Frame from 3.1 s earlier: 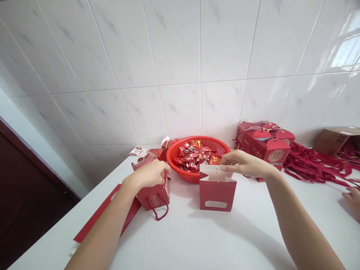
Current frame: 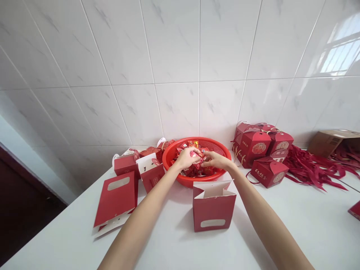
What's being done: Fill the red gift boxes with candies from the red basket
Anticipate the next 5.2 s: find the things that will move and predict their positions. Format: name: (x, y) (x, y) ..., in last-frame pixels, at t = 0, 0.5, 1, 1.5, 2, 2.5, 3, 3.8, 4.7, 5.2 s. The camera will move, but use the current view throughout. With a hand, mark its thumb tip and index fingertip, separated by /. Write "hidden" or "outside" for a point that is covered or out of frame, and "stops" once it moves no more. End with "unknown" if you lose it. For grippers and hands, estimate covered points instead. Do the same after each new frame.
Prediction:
handful of red wrapped candies: (201, 156) (206, 155) (209, 151) (208, 152) (209, 153) (210, 150) (207, 152) (208, 152) (210, 151) (211, 151)
left hand: (198, 158)/(201, 155) (199, 157)/(201, 144) (194, 152)/(197, 150) (202, 176)/(205, 172) (197, 176)/(199, 175) (197, 165)/(201, 157) (201, 156)/(199, 148) (201, 153)/(202, 147) (195, 177)/(189, 170) (197, 178)/(193, 176)
right hand: (199, 166)/(200, 161) (204, 152)/(210, 153) (207, 148)/(213, 149) (208, 150)/(211, 152) (209, 150)/(213, 152) (211, 146)/(214, 149) (205, 149)/(210, 152) (206, 149)/(210, 151) stops

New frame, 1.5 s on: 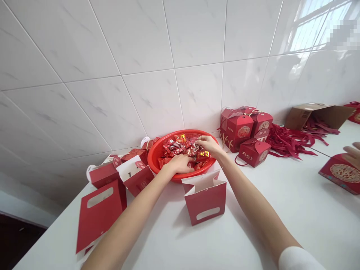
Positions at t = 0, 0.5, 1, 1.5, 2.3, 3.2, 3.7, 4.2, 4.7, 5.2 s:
left hand: (192, 170)/(195, 165) (187, 171)/(189, 169) (186, 160)/(189, 151) (188, 150)/(185, 142) (188, 148)/(188, 140) (186, 172)/(179, 167) (187, 173)/(184, 172) (188, 177)/(186, 170) (185, 158)/(186, 144) (182, 154)/(183, 140)

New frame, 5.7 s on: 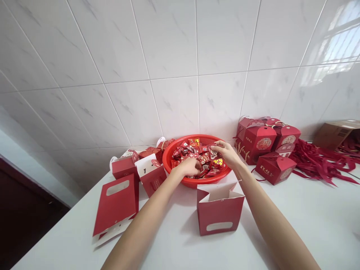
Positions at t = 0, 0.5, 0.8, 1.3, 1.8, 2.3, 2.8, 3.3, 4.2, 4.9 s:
handful of red wrapped candies: (213, 151) (211, 152) (212, 151) (212, 151) (212, 148) (217, 144) (220, 142) (244, 137) (220, 173) hidden
left hand: (198, 172)/(201, 171) (194, 179)/(196, 178) (190, 164)/(198, 163) (192, 156)/(198, 151) (197, 154)/(200, 150) (192, 166)/(199, 162) (193, 162)/(197, 160) (204, 177)/(208, 166) (209, 196)/(210, 177) (208, 197)/(209, 177)
right hand: (209, 147)/(214, 146) (207, 149)/(212, 147) (207, 149)/(210, 149) (207, 149)/(211, 149) (209, 146)/(211, 146) (210, 141)/(214, 141) (213, 137)/(217, 138) (239, 129)/(243, 127) (214, 172)/(210, 170) (209, 165)/(211, 170)

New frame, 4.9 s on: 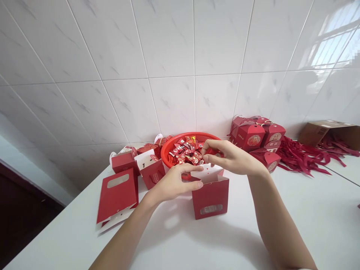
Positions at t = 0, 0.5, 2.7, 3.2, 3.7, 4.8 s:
red gift box with oval window: (210, 195) (210, 195) hidden (283, 157) stops
red gift box with rope handles and white interior: (150, 169) (150, 169) (150, 169) (150, 169) (150, 175) (204, 198)
left hand: (203, 184)/(204, 168) (202, 183)/(206, 168) (193, 170)/(195, 171) (183, 166)/(187, 163) (143, 173)/(152, 167) (184, 197)/(194, 188)
right hand: (204, 156)/(206, 161) (202, 165)/(202, 168) unknown

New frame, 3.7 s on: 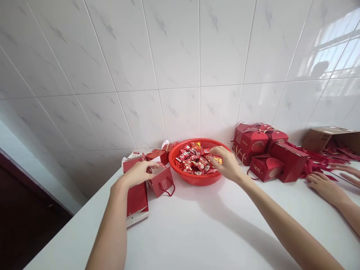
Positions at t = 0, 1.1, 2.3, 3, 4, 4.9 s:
red gift box with rope handles and white interior: (160, 178) (212, 202) stops
handful of red and white wrapped candies: hidden hidden (203, 166) (204, 155) (207, 157) (213, 148)
left hand: (154, 177)/(162, 171) (194, 200)/(203, 191) (197, 179)/(200, 178) (203, 153)/(200, 156) (199, 162)/(204, 163) (210, 177)/(213, 173)
right hand: (211, 157)/(209, 157) (230, 191)/(223, 183) (204, 174)/(202, 167) (203, 156)/(206, 157) (208, 158)/(205, 154) (208, 149)/(209, 149)

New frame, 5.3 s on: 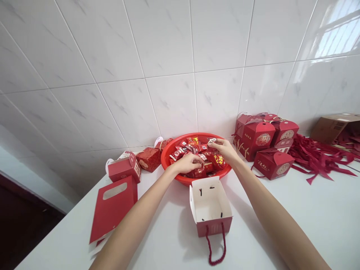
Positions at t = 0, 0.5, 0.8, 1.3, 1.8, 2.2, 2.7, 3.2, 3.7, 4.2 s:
handful of red and white wrapped candies: (212, 143) (208, 147) (206, 151) (214, 144) (213, 144) (212, 144) (209, 144) (207, 147) (211, 144) (212, 144)
left hand: (202, 166)/(205, 168) (193, 149)/(195, 148) (194, 150)/(195, 146) (193, 171)/(202, 162) (195, 175)/(201, 165) (197, 176)/(203, 165) (197, 155)/(193, 141) (200, 156)/(200, 149) (194, 178)/(204, 170) (201, 155)/(196, 153)
right hand: (206, 144)/(209, 145) (203, 147)/(205, 148) (202, 153)/(202, 154) (207, 143)/(210, 144) (206, 143)/(209, 144) (206, 144)/(208, 145) (205, 143)/(205, 144) (204, 149)/(204, 149) (207, 143)/(206, 142) (208, 142)/(207, 142)

